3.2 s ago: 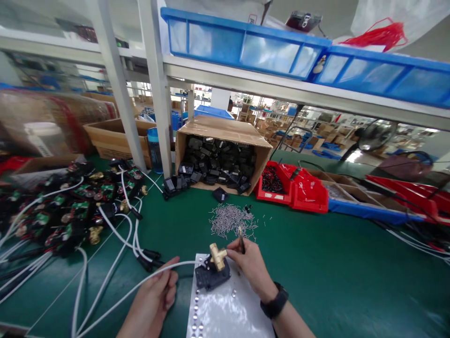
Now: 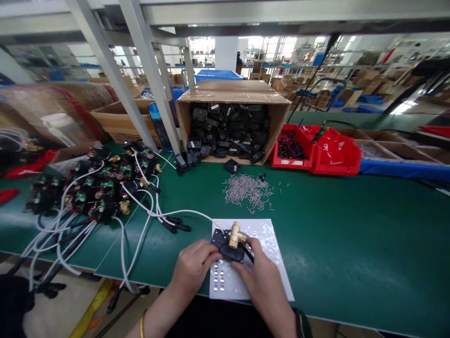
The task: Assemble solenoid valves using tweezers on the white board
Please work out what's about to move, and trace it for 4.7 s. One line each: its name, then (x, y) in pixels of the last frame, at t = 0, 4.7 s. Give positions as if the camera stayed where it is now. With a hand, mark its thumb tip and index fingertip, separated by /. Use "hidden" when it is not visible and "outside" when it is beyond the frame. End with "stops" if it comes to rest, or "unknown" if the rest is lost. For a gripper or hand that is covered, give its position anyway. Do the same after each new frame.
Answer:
black solenoid valve with brass fitting and white cable: (108, 207) (182, 253)
black tweezers: (248, 253) (236, 258)
left hand: (220, 255)/(221, 255) (175, 277)/(164, 224)
right hand: (241, 260)/(241, 241) (217, 257)/(215, 243)

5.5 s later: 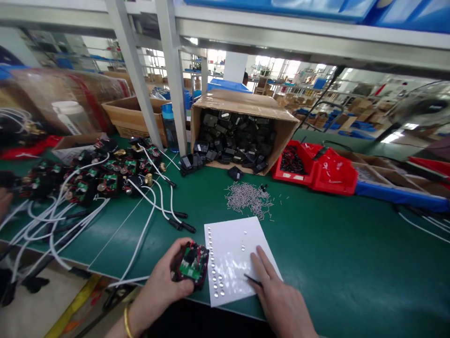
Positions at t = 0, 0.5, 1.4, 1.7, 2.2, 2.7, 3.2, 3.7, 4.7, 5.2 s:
black solenoid valve with brass fitting and white cable: (192, 263) (207, 295) (211, 284) (211, 284) (206, 256) (208, 257) (208, 256) (208, 255) (207, 255) (209, 248)
black tweezers: (254, 281) (274, 287) (264, 272) (263, 273) (271, 273) (248, 261) (247, 263) (246, 264) (246, 262) (296, 255)
white sheet with small round stickers: (239, 258) (247, 243) stops
left hand: (198, 282)/(196, 246) (207, 330)/(222, 275) (210, 312)/(224, 268) (212, 310)/(224, 266) (211, 278)/(201, 238) (212, 275)/(204, 246) (215, 271)/(197, 235) (215, 271)/(198, 238) (211, 272)/(196, 239) (204, 265)/(210, 248)
right hand: (259, 279)/(251, 257) (293, 267)/(262, 282) (246, 265)/(245, 272) (246, 265)/(245, 273) (256, 265)/(256, 265) (239, 257)/(238, 259) (236, 258)/(234, 261) (233, 260)/(232, 260) (232, 257)/(231, 258) (268, 226)/(256, 219)

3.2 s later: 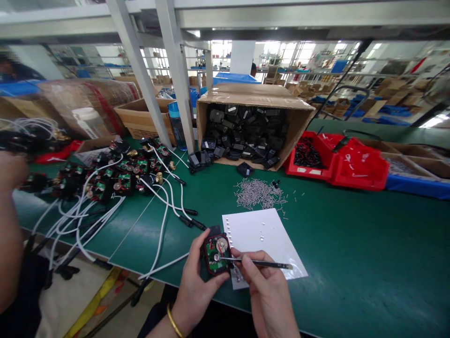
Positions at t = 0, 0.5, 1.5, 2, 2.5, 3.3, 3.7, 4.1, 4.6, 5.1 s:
black solenoid valve with brass fitting and white cable: (217, 253) (217, 253) (217, 253) (218, 246) (217, 245) (216, 255) (216, 253) (218, 242) (245, 267) (229, 261)
black tweezers: (257, 263) (257, 264) (256, 261) (313, 258) (305, 258) (296, 259) (302, 266) (285, 257) (269, 248) (260, 253)
black plastic valve cover: (244, 169) (244, 169) (244, 169) (244, 169) (249, 164) (273, 257) (272, 258) (272, 258) (263, 263) (237, 259)
left hand: (224, 269)/(205, 233) (225, 269)/(207, 236) (220, 270)/(204, 237) (213, 262)/(218, 246) (216, 258)/(204, 226) (218, 276)/(206, 238) (219, 273)/(206, 236) (222, 257)/(209, 226) (247, 286)/(246, 244) (230, 278)/(229, 242)
right hand: (246, 257)/(244, 260) (242, 259)/(241, 259) (242, 257)/(240, 257) (280, 225)/(266, 217) (252, 173)/(253, 174) (285, 253)/(283, 249) (301, 258)/(277, 256) (273, 260)/(275, 236) (262, 254)/(254, 243) (231, 269)/(236, 239)

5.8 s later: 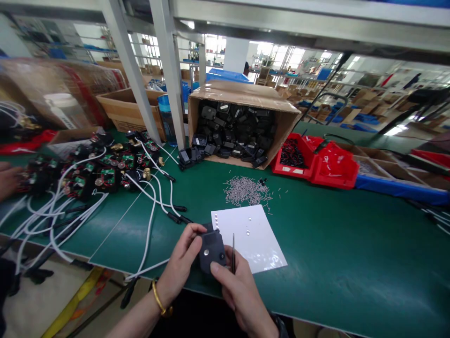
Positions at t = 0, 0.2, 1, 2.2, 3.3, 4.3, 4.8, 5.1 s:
black solenoid valve with brass fitting and white cable: (212, 253) (242, 266) (243, 237) (243, 237) (245, 238) (245, 236) stops
black tweezers: (233, 254) (270, 262) hidden (283, 210) hidden (295, 247) (269, 259) (260, 265)
black plastic valve cover: (213, 253) (249, 269) (245, 247) (245, 247) (247, 247) (247, 246) (247, 246) (243, 243)
left hand: (200, 239)/(204, 229) (187, 294)/(194, 254) (206, 182)/(205, 177) (224, 203)/(223, 203) (230, 229)/(237, 240) (228, 190)/(224, 189) (218, 215)/(214, 213) (229, 243)/(231, 247)
right hand: (211, 265)/(212, 251) (264, 290)/(246, 260) (280, 241)/(272, 233) (271, 215)/(268, 214) (262, 242)/(250, 232) (273, 246)/(271, 244) (263, 256)/(257, 257) (261, 263)/(250, 256)

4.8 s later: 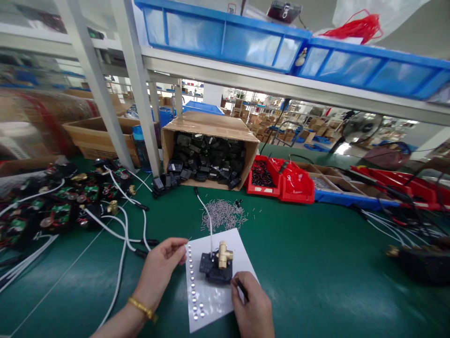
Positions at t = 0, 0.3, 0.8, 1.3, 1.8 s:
black solenoid valve with brass fitting and white cable: (217, 266) (217, 264) (216, 264) (216, 263) (217, 255)
black tweezers: (243, 289) (234, 300) (234, 301) (237, 271) (229, 268)
black plastic valve cover: (219, 277) (216, 275) (216, 276) (217, 275) (217, 265)
left hand: (188, 246)/(187, 243) (201, 277)/(203, 282) (204, 275)/(205, 278) (200, 273)/(195, 278) (169, 281)/(174, 276)
right hand: (236, 287)/(231, 289) (235, 296)/(224, 289) (236, 300)/(224, 288) (227, 286)/(241, 242) (223, 268)/(224, 236)

